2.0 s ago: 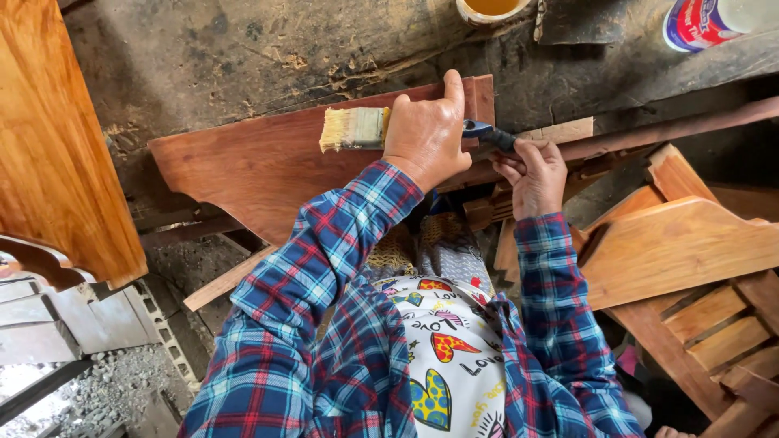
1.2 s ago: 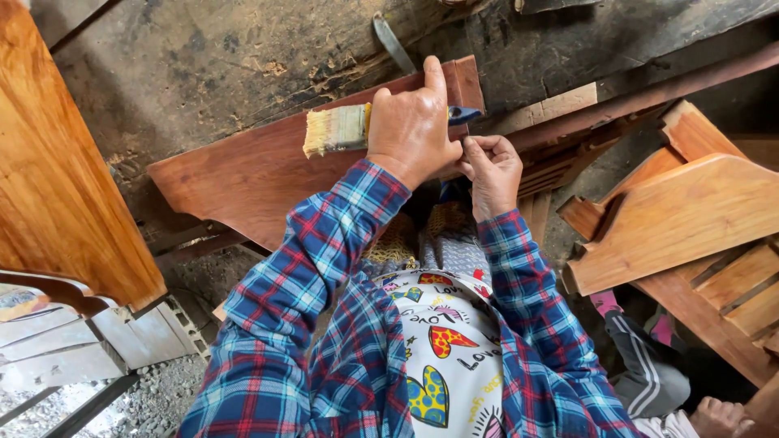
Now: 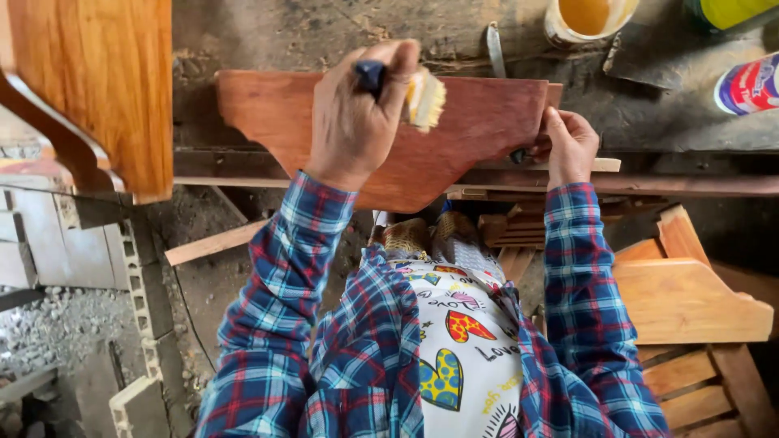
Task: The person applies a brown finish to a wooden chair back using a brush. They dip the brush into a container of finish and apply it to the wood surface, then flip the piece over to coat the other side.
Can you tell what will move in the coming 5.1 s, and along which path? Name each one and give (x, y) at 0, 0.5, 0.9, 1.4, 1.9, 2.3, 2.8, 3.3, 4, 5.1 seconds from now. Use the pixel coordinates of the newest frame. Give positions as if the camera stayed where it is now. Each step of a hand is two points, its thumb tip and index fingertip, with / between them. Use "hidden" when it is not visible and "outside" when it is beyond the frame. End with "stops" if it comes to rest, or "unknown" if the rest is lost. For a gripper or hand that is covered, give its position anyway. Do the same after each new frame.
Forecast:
paintbrush with blue and yellow handle: (408, 92) (435, 147) (425, 158) (429, 158) (485, 144) (435, 161) (427, 136) (466, 142) (431, 163) (446, 172)
reddish-brown wooden chair back: (396, 131) (380, 126) stops
left hand: (411, 59)/(415, 54) (418, 127)/(409, 129) (436, 149)/(431, 145) (432, 156)/(433, 155) (501, 138)/(498, 131) (443, 159)/(441, 154) (436, 128)/(433, 125) (477, 137)/(469, 135) (451, 159)/(449, 162) (463, 178)/(466, 170)

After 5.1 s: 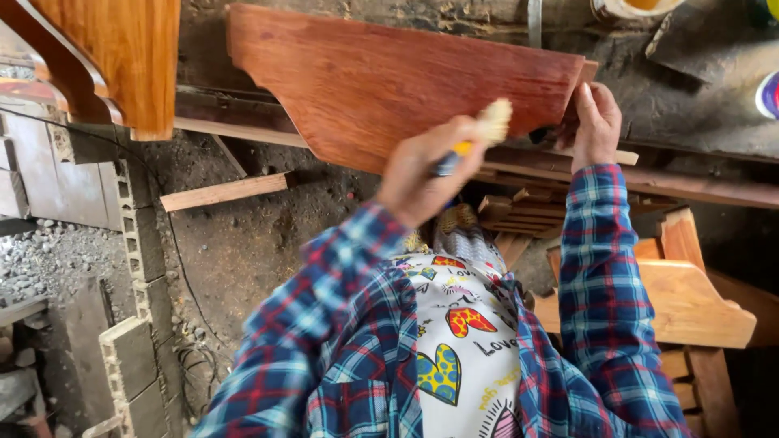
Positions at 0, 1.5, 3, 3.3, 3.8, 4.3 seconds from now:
paintbrush with blue and yellow handle: (471, 141) (408, 209) (494, 174) (414, 184) (335, 180) (335, 175)
reddish-brown wooden chair back: (402, 88) (411, 94) (412, 96) (409, 93) (417, 100) (424, 95)
left hand: (488, 150)/(493, 141) (417, 212)/(417, 207) (500, 209)/(508, 190) (427, 187)/(432, 185) (349, 176)/(350, 164) (344, 167)/(344, 168)

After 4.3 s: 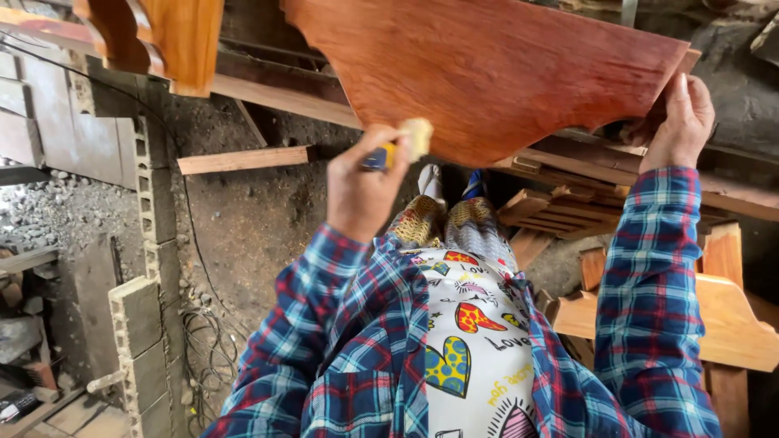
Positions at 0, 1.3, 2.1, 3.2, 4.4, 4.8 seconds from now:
paintbrush with blue and yellow handle: (397, 150) (437, 150) (482, 180) (317, 137) (644, 85) (634, 31)
reddish-brown wooden chair back: (481, 73) (482, 68) (483, 68) (479, 67) (462, 68) (456, 68)
left hand: (408, 141)/(407, 143) (435, 148)/(450, 131) (492, 188)/(478, 197) (323, 139)/(321, 141) (657, 72)/(636, 82) (658, 26)/(646, 30)
right hand: (684, 74)/(671, 87) (682, 76)/(673, 97) (682, 75)/(673, 94) (681, 75)/(672, 93) (670, 79)/(655, 94) (667, 81)/(649, 92)

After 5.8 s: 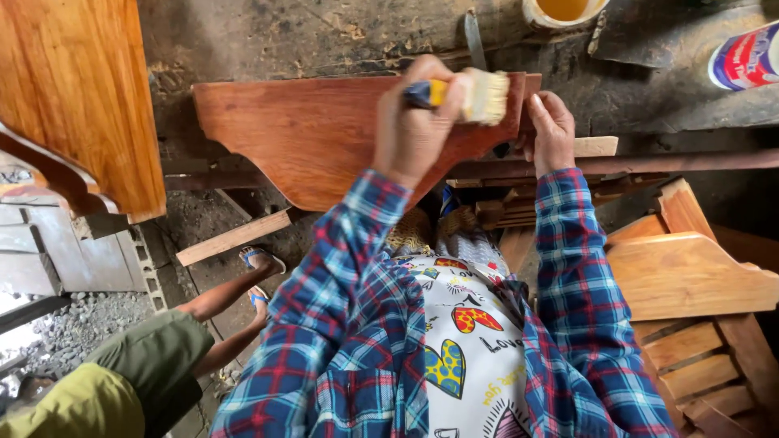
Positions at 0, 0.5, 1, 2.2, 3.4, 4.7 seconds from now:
paintbrush with blue and yellow handle: (458, 96) (426, 89) (390, 83) (487, 119) (425, 144) (421, 122)
reddish-brown wooden chair back: (363, 134) (355, 136) (377, 139) (364, 134) (363, 127) (362, 125)
left hand: (460, 82)/(445, 95) (427, 72)/(419, 84) (398, 60)/(387, 73) (495, 109)/(485, 120) (438, 133)/(431, 136) (427, 110)/(422, 117)
right hand: (531, 98)/(524, 113) (530, 96)/(523, 112) (531, 97)/(523, 110) (534, 93)/(523, 104) (538, 90)/(530, 98) (540, 90)/(532, 97)

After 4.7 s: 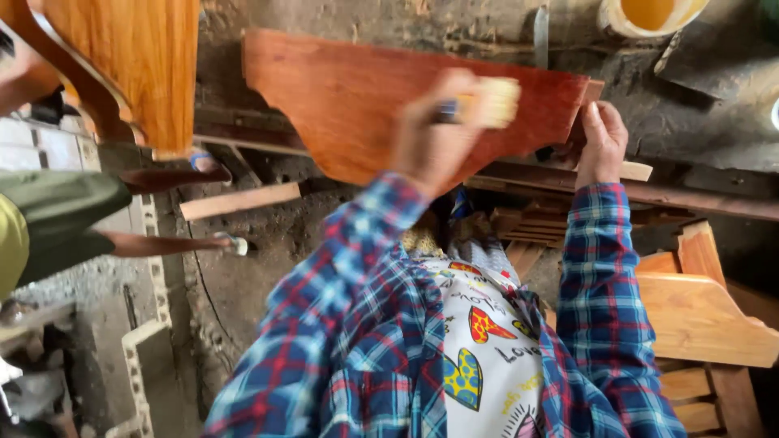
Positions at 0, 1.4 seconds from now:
paintbrush with blue and yellow handle: (476, 106) (365, 92)
left hand: (486, 94)/(478, 101) (363, 79)/(358, 97)

